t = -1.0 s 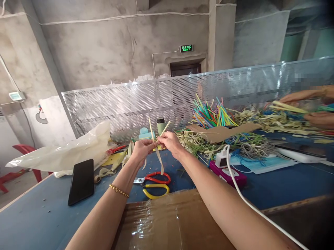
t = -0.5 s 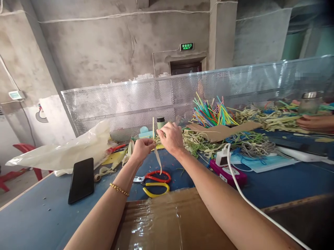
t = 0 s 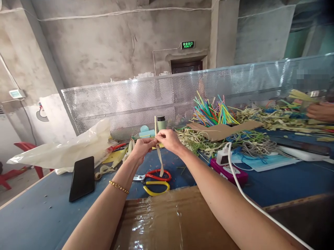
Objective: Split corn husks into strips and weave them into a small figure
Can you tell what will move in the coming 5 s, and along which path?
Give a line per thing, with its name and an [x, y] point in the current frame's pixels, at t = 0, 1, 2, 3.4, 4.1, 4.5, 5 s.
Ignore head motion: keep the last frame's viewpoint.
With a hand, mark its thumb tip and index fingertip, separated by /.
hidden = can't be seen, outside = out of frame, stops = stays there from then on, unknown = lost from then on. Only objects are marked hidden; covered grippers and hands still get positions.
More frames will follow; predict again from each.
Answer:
right hand: [156, 137]/[157, 141] [158, 136]/[160, 140] [157, 139]/[158, 141] [159, 142]/[160, 144] [159, 143]/[161, 145] [160, 139]/[160, 140] [156, 142]/[159, 148]

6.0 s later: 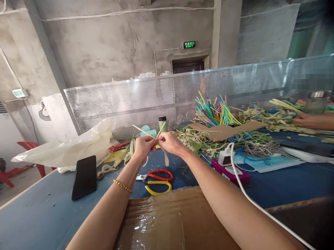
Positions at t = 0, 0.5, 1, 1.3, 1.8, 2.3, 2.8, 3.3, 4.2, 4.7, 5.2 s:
right hand: [160, 142]/[159, 144] [161, 143]/[160, 145] [158, 142]/[157, 144] [157, 143]/[155, 144] [157, 143]/[158, 146] [156, 143]/[156, 145] [157, 133]/[159, 136] [157, 134]/[158, 138] [159, 133]/[160, 137] [156, 140]/[156, 139] [159, 137]/[157, 136]

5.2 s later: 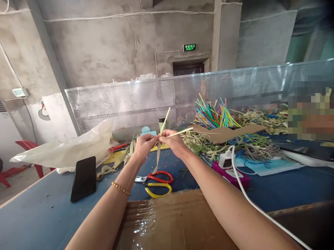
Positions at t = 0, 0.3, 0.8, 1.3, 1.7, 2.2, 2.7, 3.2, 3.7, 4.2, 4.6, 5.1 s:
right hand: [159, 139]/[158, 138] [159, 139]/[159, 138] [157, 135]/[158, 136] [158, 132]/[158, 136] [158, 132]/[160, 138] [159, 134]/[162, 140] [157, 139]/[159, 140] [157, 139]/[160, 140] [157, 140]/[159, 141] [158, 140]/[159, 143] [158, 139]/[160, 142] [158, 135]/[160, 138]

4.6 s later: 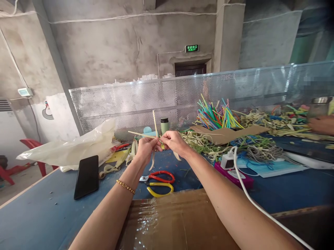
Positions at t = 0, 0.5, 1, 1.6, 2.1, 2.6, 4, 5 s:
left hand: [161, 137]/[160, 144] [164, 143]/[165, 143] [165, 139]/[165, 143] [164, 142]/[165, 141] [164, 139]/[164, 141] [163, 137]/[164, 139] [158, 134]/[156, 137] [160, 136]/[158, 137]

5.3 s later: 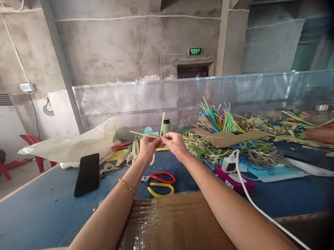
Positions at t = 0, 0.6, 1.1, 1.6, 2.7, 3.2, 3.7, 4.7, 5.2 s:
pale corn husk strip weaving: [160, 138] [158, 138] [160, 143] [161, 148] [165, 146] [164, 143] [164, 144] [163, 146] [155, 144]
left hand: [164, 138]/[161, 139] [161, 136]/[159, 138] [163, 144]/[158, 149] [167, 154]/[164, 157] [169, 148]/[164, 154] [168, 146]/[165, 149] [168, 146]/[162, 148] [167, 149]/[163, 153] [157, 143]/[160, 145]
right hand: [162, 139]/[162, 140] [160, 138]/[158, 140] [172, 127]/[169, 129] [163, 142]/[161, 143] [163, 141]/[165, 141] [165, 141]/[165, 139] [162, 138]/[166, 139] [164, 137]/[166, 137] [159, 143]/[157, 143]

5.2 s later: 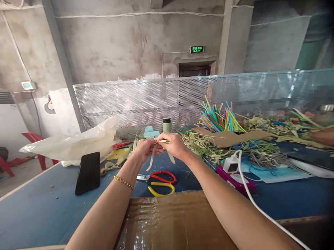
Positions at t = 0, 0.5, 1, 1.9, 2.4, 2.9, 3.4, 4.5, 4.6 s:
right hand: [160, 142]/[158, 143] [161, 142]/[158, 143] [170, 137]/[161, 137] [162, 139]/[162, 144] [162, 139]/[162, 140] [161, 139]/[162, 141] [169, 140]/[164, 139] [157, 141]/[157, 142] [158, 140]/[158, 141]

